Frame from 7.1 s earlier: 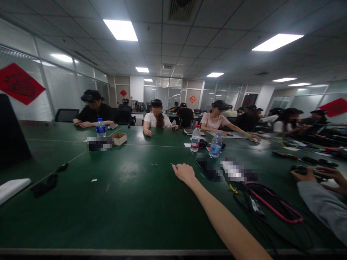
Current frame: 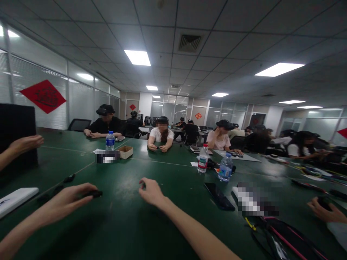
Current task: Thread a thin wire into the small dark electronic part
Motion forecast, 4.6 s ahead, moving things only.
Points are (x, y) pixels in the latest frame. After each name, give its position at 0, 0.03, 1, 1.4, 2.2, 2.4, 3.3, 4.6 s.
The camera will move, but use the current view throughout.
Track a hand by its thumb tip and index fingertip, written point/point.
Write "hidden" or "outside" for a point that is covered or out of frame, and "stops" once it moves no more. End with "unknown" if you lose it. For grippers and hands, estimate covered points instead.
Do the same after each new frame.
small dark electronic part: (97, 194) (106, 192) (160, 184) (160, 183) (161, 184) (160, 183) (158, 184) (156, 181)
thin metal wire tool with dark handle: (143, 185) (150, 183) (169, 184) (167, 187) (164, 188) (164, 187) (163, 188) (174, 184)
left hand: (93, 196)/(96, 191) (102, 193)/(106, 189) (158, 185)/(159, 183) (157, 183)/(159, 183) (157, 184)/(160, 183) (157, 185)/(160, 182) (157, 187)/(160, 182) (158, 183)/(157, 180)
right hand: (142, 188)/(139, 183) (149, 188)/(146, 182) (173, 189)/(172, 187) (169, 191)/(169, 189) (168, 192)/(166, 188) (167, 192)/(166, 189) (166, 191)/(166, 189) (176, 186)/(176, 188)

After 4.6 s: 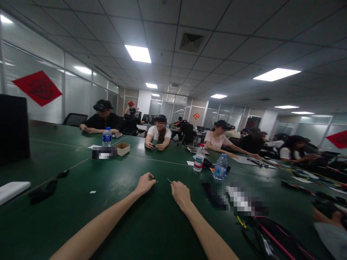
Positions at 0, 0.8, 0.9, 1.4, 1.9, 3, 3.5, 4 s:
thin metal wire tool with dark handle: (170, 181) (163, 184) (162, 184) (161, 186) (161, 187) (161, 184) stops
right hand: (172, 184)/(172, 186) (165, 186)/(166, 186) stops

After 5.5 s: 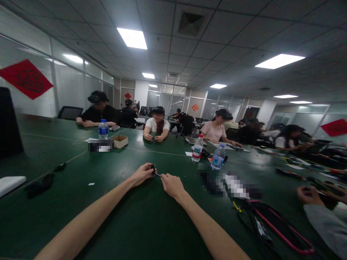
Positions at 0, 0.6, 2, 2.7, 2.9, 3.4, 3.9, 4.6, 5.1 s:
small dark electronic part: (153, 169) (154, 173) (155, 177) (155, 173) stops
left hand: (154, 170)/(155, 165) (155, 171)/(156, 167) (158, 173)/(159, 175) (156, 171)/(157, 171) (155, 169)/(156, 168) (154, 168)/(156, 168) (154, 169)/(155, 165) stops

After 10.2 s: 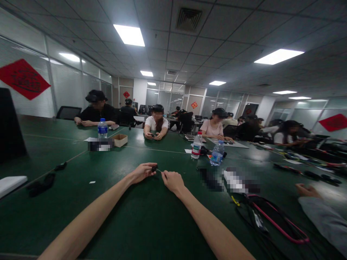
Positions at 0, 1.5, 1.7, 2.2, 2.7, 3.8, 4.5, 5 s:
left hand: (153, 169)/(156, 165) (154, 168)/(156, 163) (155, 168)/(157, 166) (158, 172)/(158, 173) (154, 167)/(156, 163) (157, 172)/(160, 169) (154, 169)/(157, 164) (155, 168)/(157, 164)

